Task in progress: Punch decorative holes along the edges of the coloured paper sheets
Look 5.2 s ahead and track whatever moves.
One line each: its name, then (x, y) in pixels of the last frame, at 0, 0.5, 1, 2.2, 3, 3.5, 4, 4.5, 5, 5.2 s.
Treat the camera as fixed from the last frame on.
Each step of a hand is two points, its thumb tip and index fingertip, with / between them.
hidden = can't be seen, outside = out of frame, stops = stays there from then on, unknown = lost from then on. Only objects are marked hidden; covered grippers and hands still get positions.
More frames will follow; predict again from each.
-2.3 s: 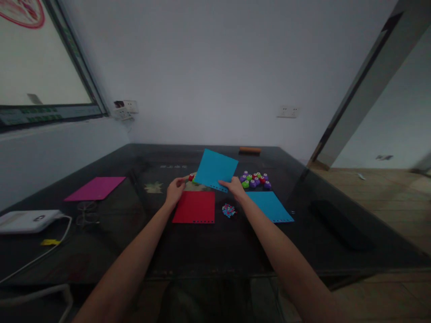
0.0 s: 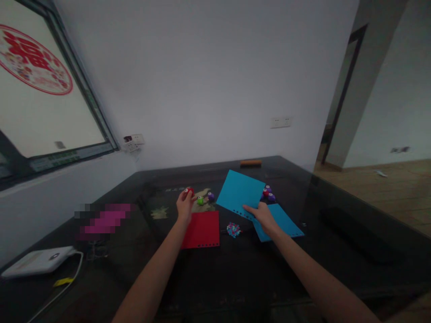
small red craft punch: (190, 192) (223, 209) (227, 212) stops
left hand: (191, 191)/(189, 190) (223, 207)/(222, 204) (229, 213)/(227, 208) (230, 213)/(226, 208) (230, 213)/(228, 211) stops

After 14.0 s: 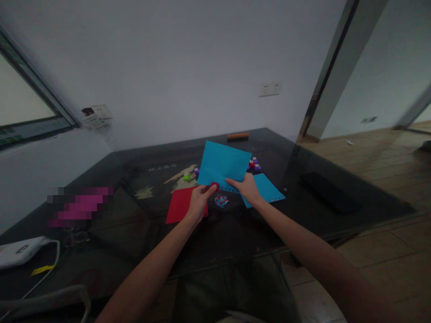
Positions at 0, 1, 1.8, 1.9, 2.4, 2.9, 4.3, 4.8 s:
blue paper sheet: (224, 166) (227, 164) (228, 163) (228, 163) (229, 162) (236, 155) (273, 148) (274, 148)
small red craft punch: (215, 187) (217, 189) (216, 191) (216, 192) (216, 193) (213, 188) (228, 169) (228, 168)
left hand: (216, 186)/(217, 187) (220, 191)/(220, 187) (219, 199)/(221, 187) (218, 201)/(222, 187) (214, 201)/(221, 186) (217, 189)/(217, 183) (230, 172)/(230, 169) (230, 169)/(229, 168)
right hand: (226, 179)/(228, 175) (228, 176)/(230, 171) (230, 175)/(232, 170) (230, 175)/(232, 169) (230, 174)/(232, 169) (240, 167)/(241, 162) (273, 159)/(274, 156) (275, 158)/(274, 156)

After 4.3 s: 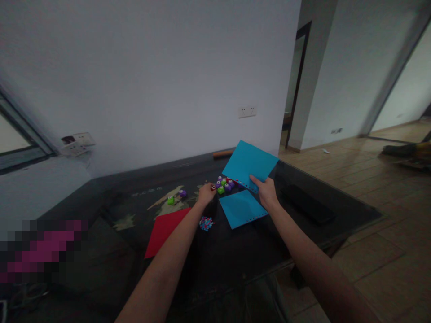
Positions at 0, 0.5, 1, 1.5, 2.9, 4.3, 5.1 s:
blue paper sheet: (250, 166) (251, 166) (251, 166) (234, 180) (240, 198) (242, 206) (241, 208)
left hand: (215, 191)/(215, 188) (215, 188)/(214, 187) (216, 187)/(213, 183) (210, 183)/(215, 187) (223, 212)/(226, 204) (230, 220)/(228, 211) (230, 221)/(228, 210)
right hand: (251, 176)/(252, 173) (252, 176)/(252, 173) (252, 176)/(253, 173) (238, 188)/(238, 184) (253, 191)/(250, 187) (253, 196)/(254, 194) (254, 194)/(252, 192)

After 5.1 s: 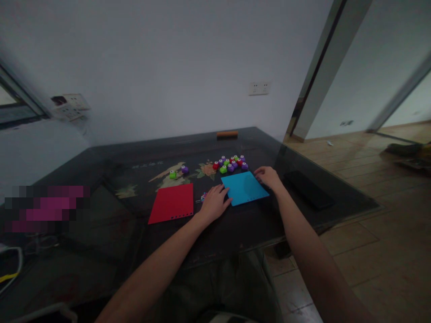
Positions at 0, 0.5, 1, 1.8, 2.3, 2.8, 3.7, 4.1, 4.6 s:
red paper sheet: (172, 203) (172, 203) (172, 203) (172, 203) (172, 203) (172, 202) (172, 202) (172, 197) (175, 181)
left hand: (231, 199)/(230, 189) (231, 199)/(229, 188) (231, 197)/(229, 188) (161, 185)/(166, 183) (168, 197)/(167, 186) (169, 198)/(167, 187) (169, 199)/(168, 188) (164, 187)/(163, 180) (169, 186)/(174, 187)
right hand: (257, 176)/(254, 174) (256, 175)/(254, 174) (257, 174)/(255, 174) (229, 174)/(227, 173) (183, 196)/(186, 183) (185, 196)/(186, 185) (185, 191)/(181, 181) (189, 184)/(181, 176) (194, 173)/(191, 162)

